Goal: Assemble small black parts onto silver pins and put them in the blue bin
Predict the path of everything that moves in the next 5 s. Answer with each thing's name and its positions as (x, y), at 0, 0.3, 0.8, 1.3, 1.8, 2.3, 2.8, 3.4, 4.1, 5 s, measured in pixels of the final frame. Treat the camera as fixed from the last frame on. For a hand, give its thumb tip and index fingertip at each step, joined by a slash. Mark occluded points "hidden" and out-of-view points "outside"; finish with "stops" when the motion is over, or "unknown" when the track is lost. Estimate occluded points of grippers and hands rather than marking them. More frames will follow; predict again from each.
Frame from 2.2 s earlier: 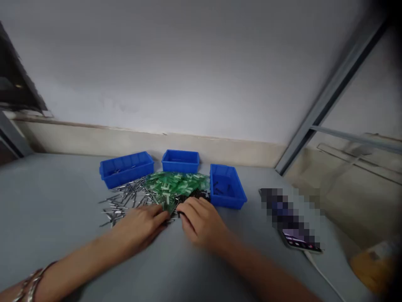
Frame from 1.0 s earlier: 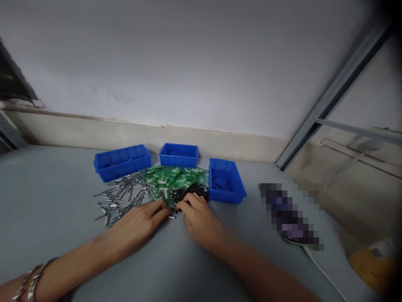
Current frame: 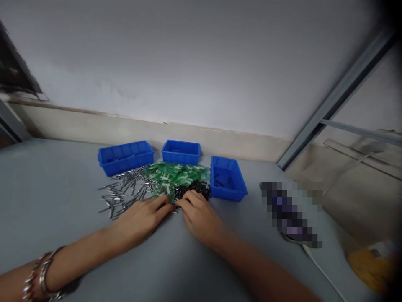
left hand: (163, 213)/(172, 210) (165, 213)/(172, 211) (169, 210)/(172, 206) (169, 208)/(173, 202) (167, 211)/(176, 210) (164, 209)/(172, 209) stops
right hand: (184, 209)/(176, 208) (185, 208)/(174, 207) (186, 205)/(177, 206) (176, 207)/(173, 209) (174, 209)/(172, 211) (176, 206)/(175, 211) stops

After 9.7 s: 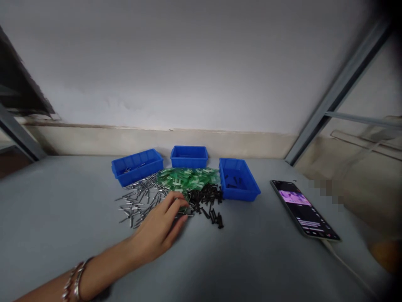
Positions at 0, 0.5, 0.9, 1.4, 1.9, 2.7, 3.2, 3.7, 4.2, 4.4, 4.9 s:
silver metal pin: hidden hidden hidden (190, 215) (192, 215) (193, 211) (194, 210) (190, 210) (193, 207) (192, 208) (191, 211)
left hand: (184, 215)/(189, 207) (185, 218)/(189, 214) (183, 214)/(187, 216) (186, 216)/(187, 217) (187, 217)/(192, 214) (185, 213)/(188, 213) stops

